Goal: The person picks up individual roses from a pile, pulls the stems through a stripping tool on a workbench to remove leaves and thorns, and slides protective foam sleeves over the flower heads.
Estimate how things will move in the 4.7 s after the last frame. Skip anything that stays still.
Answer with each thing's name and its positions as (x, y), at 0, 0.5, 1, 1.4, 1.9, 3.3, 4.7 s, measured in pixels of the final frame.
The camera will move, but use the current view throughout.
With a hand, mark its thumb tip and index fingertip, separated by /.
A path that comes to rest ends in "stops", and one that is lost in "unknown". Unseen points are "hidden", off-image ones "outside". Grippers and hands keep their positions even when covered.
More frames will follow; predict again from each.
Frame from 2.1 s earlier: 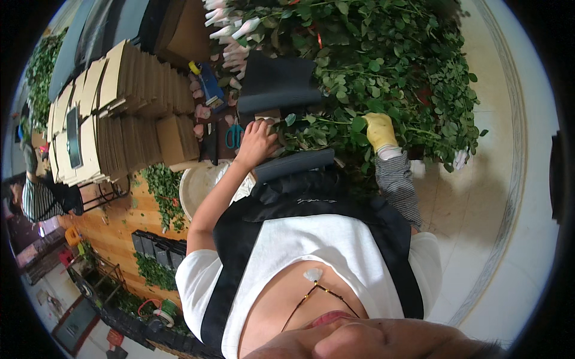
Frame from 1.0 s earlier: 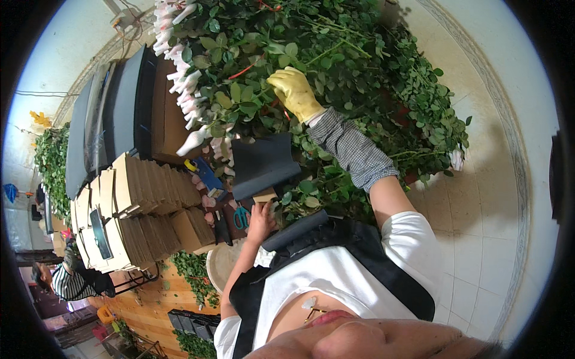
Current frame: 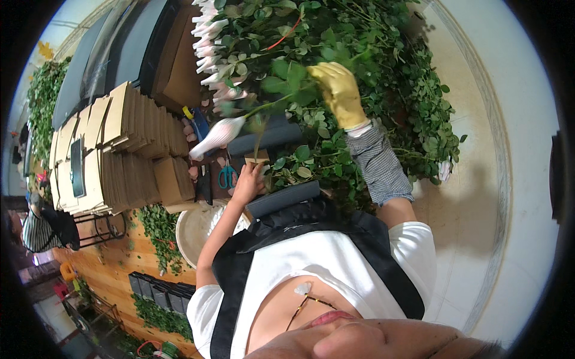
long-stemmed pink rose: (292, 94) (326, 135) (319, 157) (315, 158) (309, 156) hidden hidden
long-stemmed pink rose: hidden hidden hidden hidden (290, 73) (319, 152) (333, 120)
left hand: (260, 183)/(261, 163) (259, 182)/(258, 166) (257, 184)/(258, 165) (257, 186)/(257, 167) (256, 186)/(255, 168) (268, 181)/(264, 166) (267, 159)/(271, 153)
right hand: (319, 80)/(313, 70) (337, 134)/(328, 125) (321, 155)/(329, 159) (323, 158)/(318, 155) (295, 70)/(293, 73) (333, 155)/(330, 147) (366, 108)/(379, 92)

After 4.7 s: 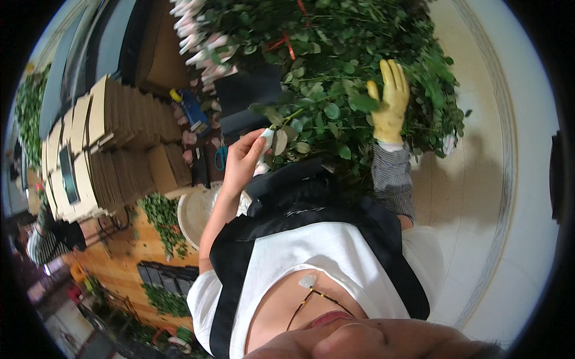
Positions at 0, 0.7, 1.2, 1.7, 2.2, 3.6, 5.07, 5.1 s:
long-stemmed pink rose: (334, 93) (401, 117) (451, 78) hidden hidden hidden hidden hidden
long-stemmed pink rose: hidden hidden hidden hidden (306, 35) (336, 50) (368, 110) (373, 113)
left hand: (264, 139)/(268, 131) (262, 138)/(263, 135) (251, 160)/(249, 144) (254, 167)/(254, 145) (262, 162)/(260, 143) (260, 160)/(257, 142) (326, 177)/(325, 155) (328, 181)/(327, 154)
right hand: (370, 80)/(384, 63) (386, 131)/(389, 119) (467, 99)/(474, 98) (315, 21)/(312, 15) (318, 36)/(320, 34) (375, 55)/(371, 44) (375, 116)/(361, 112) (379, 120)/(366, 116)

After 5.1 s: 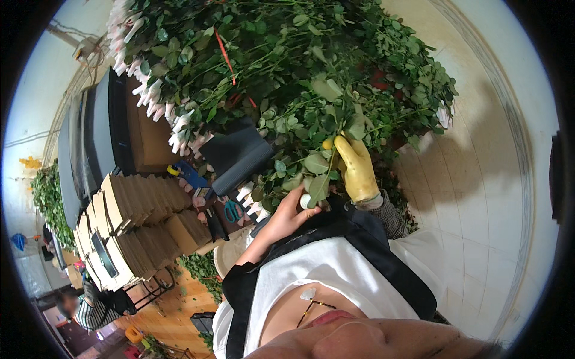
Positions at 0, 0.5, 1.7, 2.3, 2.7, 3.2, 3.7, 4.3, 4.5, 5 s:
long-stemmed pink rose: (338, 131) (391, 153) (426, 143) (429, 75) hidden hidden hidden hidden hidden hidden
long-stemmed pink rose: hidden hidden hidden hidden (262, 78) (257, 81) (319, 92) (303, 98) stops
long-stemmed pink rose: hidden hidden hidden hidden hidden hidden hidden (251, 76) (251, 88) (335, 56)
white foam bud sleeve: hidden hidden hidden hidden hidden hidden hidden (172, 135) (194, 179) (253, 29)
left hand: (318, 210)/(312, 184) (222, 160)/(222, 152) (185, 143)/(172, 133) (183, 139)/(176, 131) (177, 148)/(171, 134) (162, 140)/(163, 126) (178, 140)/(172, 124) (167, 129)/(167, 122) (167, 131)/(169, 122) (185, 161)/(185, 157)
right hand: (342, 137)/(330, 137) (398, 157)/(388, 170) (416, 162)/(411, 167) (448, 98)/(450, 83) (368, 43)/(368, 29) (267, 84)/(266, 77) (332, 86)/(327, 76) (263, 64)/(257, 60) (276, 61)/(268, 53) (374, 74)/(369, 65)

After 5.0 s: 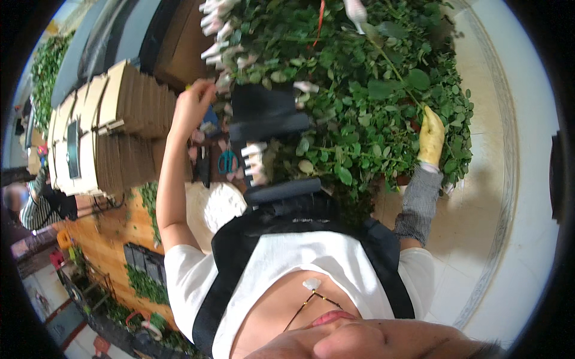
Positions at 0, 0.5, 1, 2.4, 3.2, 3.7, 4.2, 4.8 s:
long-stemmed pink rose: (400, 79) (334, 147) (327, 145) (298, 140) stops
white foam bud sleeve: hidden hidden hidden (252, 152) (257, 151) (229, 172) hidden hidden
white foam bud sleeve: (356, 13) (253, 144) (253, 144) (253, 144) (253, 144) (253, 144) (230, 155) (228, 176)
left hand: (212, 88)/(213, 84) (266, 169)/(262, 153) (263, 169)/(261, 154) (248, 167)/(245, 173) (256, 155)/(253, 160) (218, 167)/(219, 171) (230, 161)/(234, 160) (224, 181)/(225, 182)
right hand: (426, 116)/(427, 107) (359, 150)/(354, 143) (347, 149)/(346, 141) (278, 170)/(282, 166) (280, 158)/(283, 152) (273, 158)/(280, 152) (274, 145)/(281, 141) (278, 143)/(286, 143)

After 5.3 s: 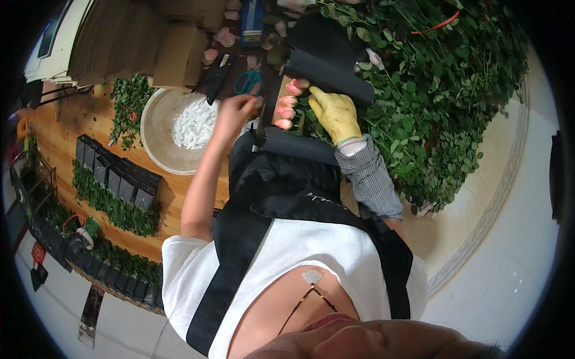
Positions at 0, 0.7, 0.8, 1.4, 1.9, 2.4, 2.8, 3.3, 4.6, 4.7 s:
left hand: (253, 100)/(252, 102) (284, 86)/(283, 80) (283, 86)/(282, 79) (261, 79)/(260, 81) (286, 99)/(280, 85) (284, 99)/(280, 84) (255, 90)/(260, 97) (266, 107)/(271, 104) (300, 124)/(294, 117) (305, 124)/(298, 117)
right hand: (311, 100)/(313, 91) (304, 103)/(305, 95) (303, 102)/(305, 95) (304, 100)/(306, 96) (304, 101)/(304, 91) (300, 97)/(302, 88) (288, 103)/(285, 88) (292, 129)/(295, 118) (294, 105)/(300, 91) (295, 104)/(299, 89)

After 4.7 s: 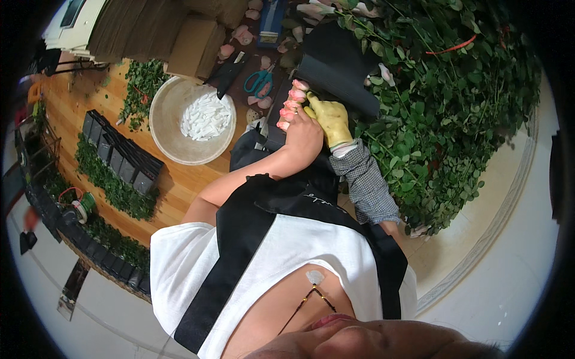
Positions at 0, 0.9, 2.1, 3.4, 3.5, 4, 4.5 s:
long-stemmed pink rose: hidden hidden hidden hidden hidden (409, 58) (423, 88)
black corrugated wrapping sheet: (336, 81) (345, 92) (305, 122) (321, 89) (318, 89) (322, 107) (322, 107)
small brown cardboard piece: hidden (195, 45) (194, 32) (295, 102) stops
left hand: (310, 130)/(304, 123) (308, 125)/(306, 115) (208, 48)/(173, 32) (304, 148)/(294, 145) (299, 119)/(286, 117) (289, 118)/(289, 105) (293, 121)/(294, 107)
right hand: (303, 109)/(308, 95) (419, 143)/(409, 116) (301, 124)/(304, 94) (294, 123)/(302, 91) (295, 121)/(299, 92) (394, 63)/(401, 49) (441, 103)/(441, 89)

